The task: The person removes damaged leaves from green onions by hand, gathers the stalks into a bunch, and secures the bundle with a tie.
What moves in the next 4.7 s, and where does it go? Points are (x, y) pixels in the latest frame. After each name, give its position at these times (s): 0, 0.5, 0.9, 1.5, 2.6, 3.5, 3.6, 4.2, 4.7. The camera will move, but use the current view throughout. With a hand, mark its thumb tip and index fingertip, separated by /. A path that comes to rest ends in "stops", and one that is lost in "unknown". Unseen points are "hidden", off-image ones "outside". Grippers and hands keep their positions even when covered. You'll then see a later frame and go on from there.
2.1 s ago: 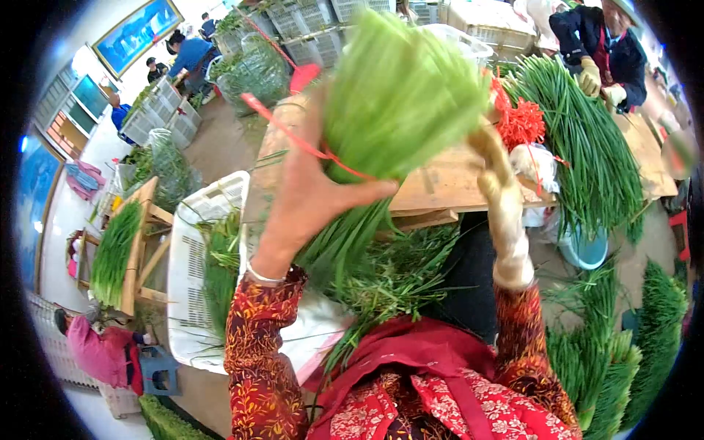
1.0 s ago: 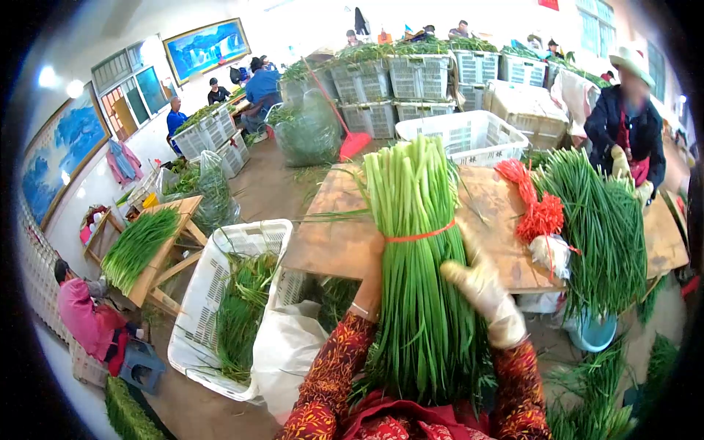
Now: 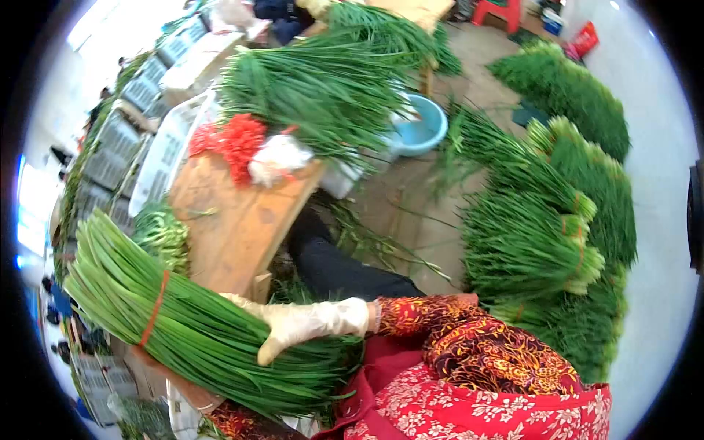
large green onion bundle with red tie: (204, 330) (381, 168) (533, 176) (501, 225) hidden hidden hidden hidden hidden
pile of loose green onions: (162, 234) (162, 234) (162, 234) (162, 234) (162, 234) (162, 326) stops
left hand: (154, 290)/(122, 268) (392, 300)/(325, 231) (370, 297)/(361, 265) (351, 305)/(340, 276) (164, 313)/(173, 307) (188, 349)/(183, 342) (190, 355)/(187, 347) (220, 366)/(229, 352) (226, 367)/(233, 360)
right hand: (258, 363)/(208, 303) (417, 214)/(387, 194) (560, 188)/(553, 185) (522, 202)/(522, 199) (152, 206)/(159, 202) (169, 268)/(168, 253) (171, 272)/(165, 256) (231, 350)/(229, 343) (234, 366)/(232, 359)

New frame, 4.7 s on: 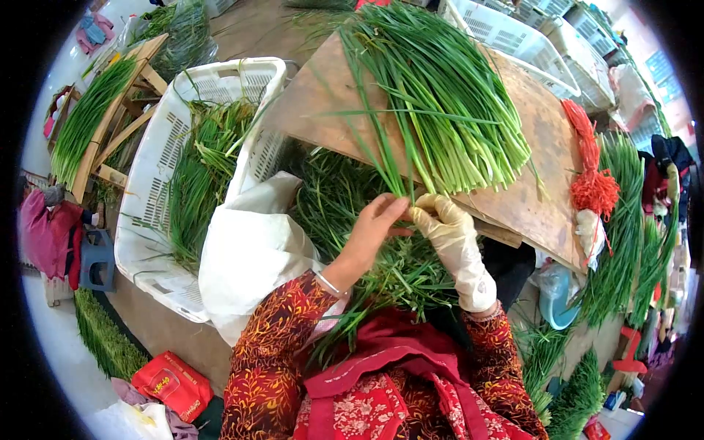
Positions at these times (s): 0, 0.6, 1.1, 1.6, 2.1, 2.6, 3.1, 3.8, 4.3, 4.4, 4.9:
small bunch of green onions: (380, 148) (354, 137) (364, 139) (364, 135) (370, 136) (361, 130) (330, 118) (347, 123) (364, 139) (361, 139) (367, 135)
left hand: (401, 200)/(405, 203) (399, 184)/(407, 191) (389, 192)/(406, 186) (392, 199)/(404, 194) (394, 197)/(404, 202) (402, 193)/(414, 194) (349, 164)/(368, 166) (360, 175)/(385, 177) (388, 199)/(406, 188) (387, 196)/(403, 192) (402, 200)/(416, 198)
right hand: (412, 216)/(416, 209) (422, 212)/(434, 203) (411, 222)/(408, 229) (416, 216)/(406, 223) (408, 213)/(411, 206) (446, 189)/(454, 179) (396, 293)/(402, 286) (397, 300)/(407, 293) (395, 238)/(399, 240) (410, 225)/(419, 223) (438, 196)/(448, 187)

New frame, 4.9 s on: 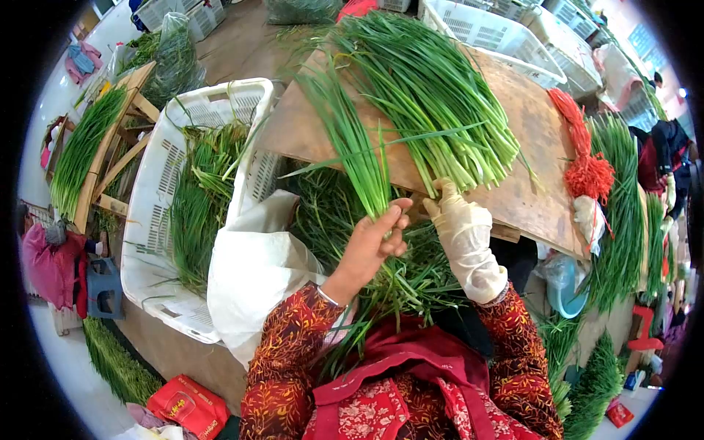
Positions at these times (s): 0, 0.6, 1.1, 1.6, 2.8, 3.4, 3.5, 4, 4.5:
small bunch of green onions: (354, 148) (337, 143) (340, 156) (349, 158) (312, 150) (343, 167) (347, 167) (343, 166) (339, 162)
left hand: (394, 207)/(408, 205) (370, 186)/(380, 185) (404, 199)/(414, 201) (400, 209)/(409, 205) (343, 183)/(352, 179) (399, 196)/(407, 193) (402, 198)/(410, 195) (384, 203)/(389, 196) (376, 198)/(384, 191)
right hand: (430, 200)/(439, 190) (446, 210)/(455, 196) (421, 227)/(429, 225) (412, 224)/(417, 218) (396, 280)/(402, 275) (427, 205)/(438, 202) (413, 222)/(425, 219) (418, 199)/(422, 197) (424, 227)/(422, 207)

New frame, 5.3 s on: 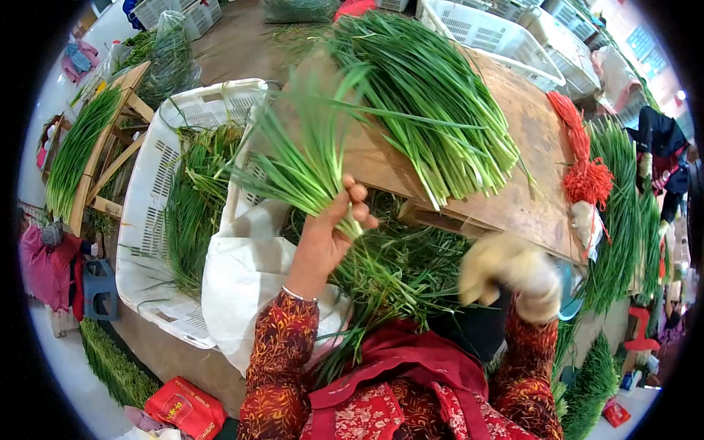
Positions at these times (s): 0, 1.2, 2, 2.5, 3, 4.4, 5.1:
small bunch of green onions: (308, 165) (357, 171) (358, 173) (354, 169) (346, 170) (330, 166) (334, 171)
left hand: (343, 193)/(355, 183) (396, 217)/(401, 212) (394, 221)/(402, 216) (393, 220)/(395, 209) (390, 217)/(395, 206) (376, 209)/(377, 204) (389, 221)/(388, 211)
right hand: (458, 268)/(459, 269) (411, 231)/(413, 230) (431, 213)/(423, 219) (409, 207)/(410, 204) (444, 277)/(440, 279) (428, 218)/(434, 214) (433, 199)/(442, 192)

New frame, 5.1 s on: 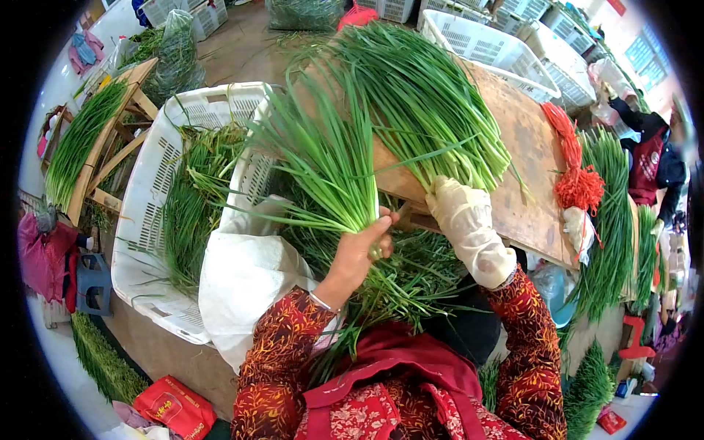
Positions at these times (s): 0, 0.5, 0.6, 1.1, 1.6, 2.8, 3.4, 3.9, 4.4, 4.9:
small bunch of green onions: (336, 170) (347, 179) (349, 172) (269, 157) (348, 171) (352, 172) (324, 166) (218, 165) (325, 174) (279, 158)
left hand: (387, 220)/(386, 210) (393, 228)/(398, 230) (393, 229)/(398, 231) (332, 180)/(335, 170) (393, 217)/(396, 212) (390, 221)/(396, 215) (354, 216)/(358, 202) (342, 200)/(338, 175) (413, 218)/(412, 196) (382, 202)/(385, 190)
right hand: (429, 200)/(438, 194) (405, 219)/(407, 213) (400, 216)/(403, 210) (409, 288)/(407, 272) (415, 225)/(423, 223) (393, 285)/(397, 283) (481, 144)/(459, 154) (516, 238)/(514, 217) (432, 235)/(430, 225) (436, 248)/(427, 226)

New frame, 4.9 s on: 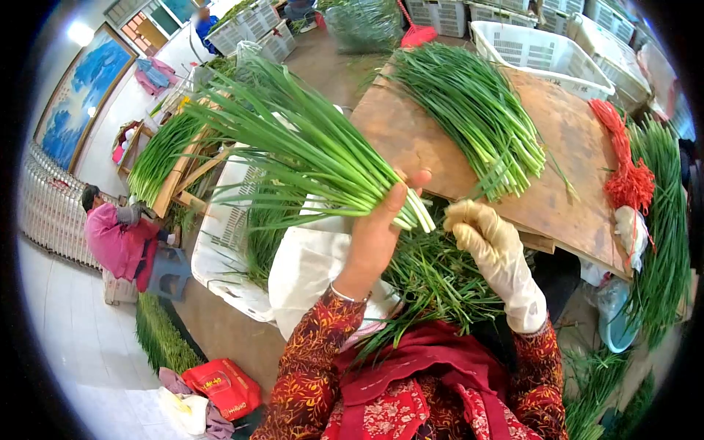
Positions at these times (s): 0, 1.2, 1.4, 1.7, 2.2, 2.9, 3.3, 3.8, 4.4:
small bunch of green onions: (324, 159) (326, 184) (349, 204) (331, 204) (323, 192) (383, 193) (548, 160) (604, 185) (592, 174)
left hand: (399, 189)/(405, 182) (438, 216)/(432, 187) (441, 219)/(439, 195) (444, 213)/(436, 196) (406, 180)/(413, 167) (487, 229)/(486, 223) (590, 290)/(589, 284) (613, 149)/(611, 157) (607, 226)/(612, 210)
right hand: (448, 228)/(447, 212) (474, 182)/(437, 164) (476, 174)/(434, 162) (477, 161)/(426, 148) (463, 202)/(461, 190) (493, 266)/(509, 224) (551, 298)/(545, 276) (587, 259)/(579, 271) (586, 250)/(577, 258)

